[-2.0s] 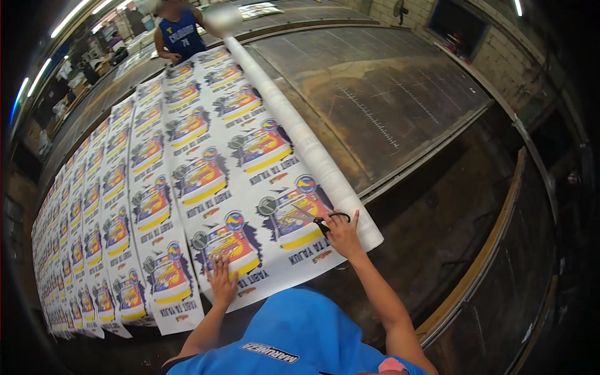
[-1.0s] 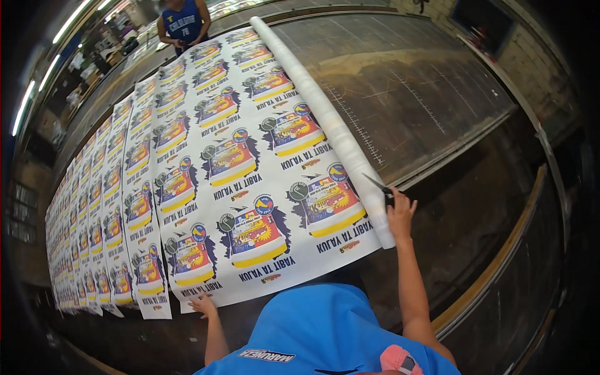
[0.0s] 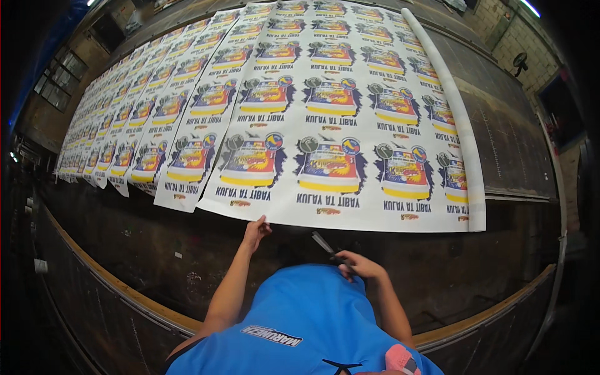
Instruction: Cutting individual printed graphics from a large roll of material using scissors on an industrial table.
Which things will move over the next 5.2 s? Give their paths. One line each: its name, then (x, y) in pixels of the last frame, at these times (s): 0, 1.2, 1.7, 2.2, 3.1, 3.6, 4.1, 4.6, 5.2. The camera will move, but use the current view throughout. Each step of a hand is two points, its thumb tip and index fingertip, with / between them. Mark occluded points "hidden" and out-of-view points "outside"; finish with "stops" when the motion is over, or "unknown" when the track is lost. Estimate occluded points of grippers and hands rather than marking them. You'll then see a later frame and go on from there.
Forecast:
black-handled scissors: (334, 254) (296, 153) (305, 99) (308, 63) (341, 117) (357, 230) (367, 258) (369, 239) (374, 199)
strip of printed graphics: hidden (266, 119) (268, 103) (267, 100) (273, 103) (268, 112) (268, 110) (264, 100) (264, 100)
left hand: (263, 215)/(267, 222) (264, 218)/(265, 227) (249, 223)/(249, 231) (245, 235)/(244, 246) (251, 229)/(252, 242) (283, 211)/(285, 202) (289, 209)/(283, 184) (344, 222)/(356, 201) (337, 219)/(354, 210)
right hand: (341, 264)/(336, 257) (291, 151)/(297, 144) (301, 96)/(306, 94) (302, 60)/(307, 59) (336, 118)/(340, 109) (353, 235)/(359, 220) (362, 261)/(361, 256) (364, 243)/(368, 232) (370, 195)/(374, 185)

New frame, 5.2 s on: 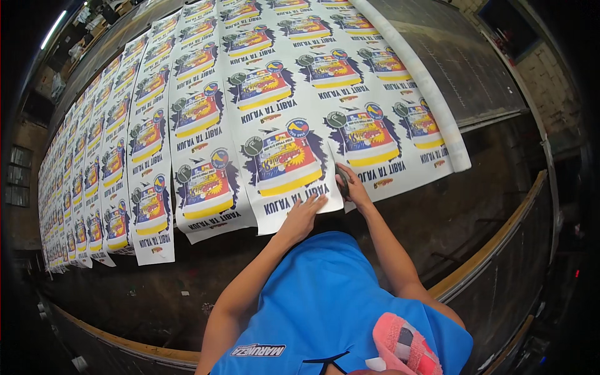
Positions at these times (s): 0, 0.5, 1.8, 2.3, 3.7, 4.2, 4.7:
black-handled scissors: (340, 178) (316, 120) (284, 37) (345, 95) (422, 192) (424, 187) (417, 171)
strip of printed graphics: (264, 108) (260, 98) (259, 96) (259, 93) (255, 99) (251, 92) (251, 92)
left hand: (311, 215)/(324, 199) (295, 207)/(300, 205) (272, 226)/(276, 228) (282, 220)/(283, 229) (342, 187)/(327, 173) (397, 194)/(396, 167) (382, 184)/(393, 166)
right hand: (336, 177)/(336, 163) (312, 122)/(314, 112) (278, 37)/(279, 33) (341, 95)/(338, 87) (421, 198)/(419, 183) (422, 191)/(420, 181) (418, 175)/(413, 164)

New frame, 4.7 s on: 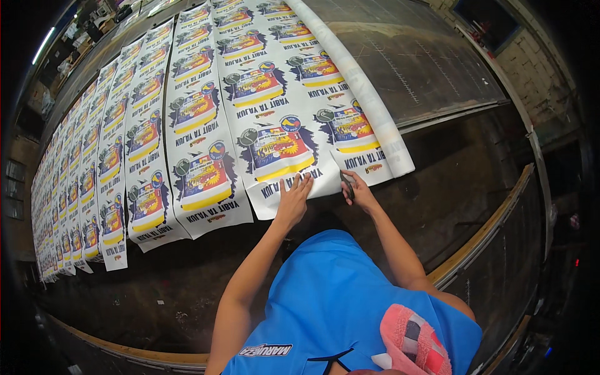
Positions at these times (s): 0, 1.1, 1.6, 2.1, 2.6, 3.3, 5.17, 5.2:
black-handled scissors: (345, 181) (301, 88) (280, 52) (271, 31) (336, 57) (383, 121) (460, 155) (456, 164)
large roll of printed material: (356, 80) (356, 80) (356, 80) (356, 80) (330, 51) (336, 56) (404, 59) (408, 60)
strip of printed graphics: (258, 101) (262, 64) (256, 56) (254, 63) (259, 68) (260, 84) stops
left hand: (301, 197)/(312, 178) (284, 191)/(293, 176) (269, 203)/(275, 195) (268, 209)/(273, 210) (265, 171)/(258, 167) (292, 183)/(265, 171) (371, 175)/(365, 176) (374, 174)/(368, 174)
right hand: (346, 185)/(341, 174) (295, 87)/(296, 82) (276, 52)/(278, 48) (264, 33)/(267, 32) (336, 61)/(335, 55) (384, 138)/(388, 119) (460, 164)/(463, 155) (457, 168)/(456, 161)

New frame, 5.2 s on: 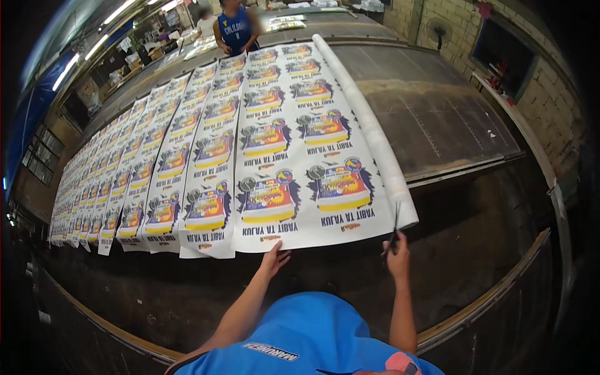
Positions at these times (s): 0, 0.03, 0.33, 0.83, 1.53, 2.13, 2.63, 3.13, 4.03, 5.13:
black-handled scissors: (395, 232) (385, 243) (320, 267) (321, 243) (302, 158) (294, 111) (292, 100) (376, 145) (428, 220) (391, 211)
large roll of printed material: (367, 120) (372, 120) (372, 120) (372, 120) (372, 120) (372, 120) (372, 120) (365, 108) (408, 120) (408, 120)
strip of printed graphics: hidden hidden hidden (268, 153) (264, 151) (268, 149) (264, 148) (265, 141) stops
left hand: (279, 244)/(281, 243) (282, 243)/(284, 242) (288, 242)/(288, 247) (291, 242)/(290, 249) (276, 245)/(280, 248) (268, 269)/(267, 272) (267, 271)/(267, 283) (274, 212)/(275, 215) (359, 233)/(360, 234) (359, 236)/(356, 247)
right hand: (392, 244)/(399, 233) (383, 249)/(386, 240) (321, 271)/(317, 272) (318, 243)/(320, 233) (299, 153)/(302, 150) (290, 106)/(294, 105) (296, 103)/(298, 95) (382, 155)/(384, 142) (423, 228)/(427, 217) (391, 211)/(388, 204)

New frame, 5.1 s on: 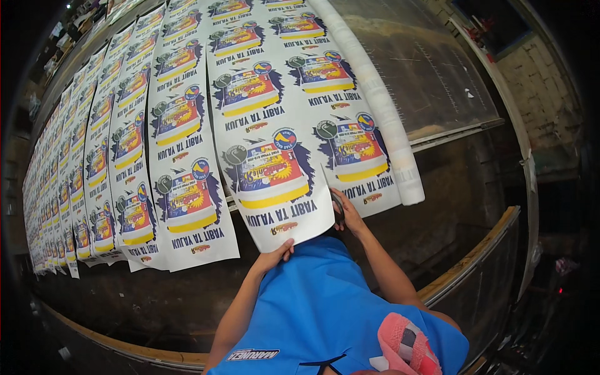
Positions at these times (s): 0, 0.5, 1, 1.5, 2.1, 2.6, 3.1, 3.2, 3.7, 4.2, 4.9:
black-handled scissors: (335, 200) (307, 126) (285, 66) (272, 25) (365, 60) (382, 84) (431, 144) (436, 150) (422, 211) (410, 201) (396, 160)
large roll of printed material: (375, 92) (375, 92) (375, 92) (375, 92) (344, 27) (370, 44) (401, 59) (403, 57) (417, 74) stops
strip of printed graphics: (251, 108) (253, 105) (249, 96) (246, 91) (242, 88) (248, 92) (244, 97) stops
left hand: (293, 240)/(291, 252) (279, 250)/(278, 254) (266, 270)/(267, 270) (274, 266)/(271, 262) (258, 232)/(258, 238) (299, 218)/(279, 203) (344, 226)/(336, 212) (366, 220)/(364, 204) (331, 207)/(311, 198) (356, 203)/(354, 206) (360, 212)/(357, 218)
right hand: (334, 202)/(331, 189) (304, 126)/(304, 116) (280, 65)/(281, 62) (269, 20)/(269, 17) (355, 64)/(362, 58) (388, 98)/(387, 81) (432, 157)/(439, 142) (438, 164)/(445, 149) (420, 218)/(417, 212) (411, 208)/(404, 202) (395, 162)/(395, 149)

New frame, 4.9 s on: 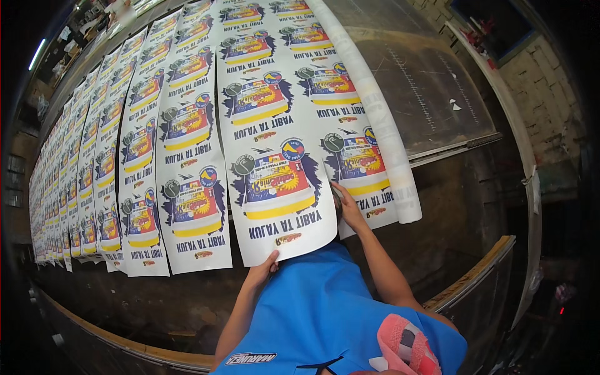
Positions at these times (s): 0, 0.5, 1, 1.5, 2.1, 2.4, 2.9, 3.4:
black-handled scissors: (335, 194) (322, 157) (311, 136) (291, 80) (278, 38) (283, 35) (332, 104) (352, 171)
strip of printed graphics: (258, 117) (262, 115) (259, 119) (254, 113) (252, 117) (250, 116) (251, 95) (251, 104)
left hand: (277, 252)/(276, 257) (265, 256)/(265, 258) (263, 264)/(264, 263) (260, 265)/(261, 267) (261, 280)/(265, 285) (263, 276)/(268, 281) (250, 248)/(252, 260) (258, 261)/(257, 263)
right hand: (333, 196)/(334, 181) (320, 164)/(323, 148) (310, 140)/(310, 127) (289, 78)/(289, 72) (274, 35)/(275, 32) (282, 35)/(286, 29) (333, 113)/(332, 99) (351, 189)/(360, 168)

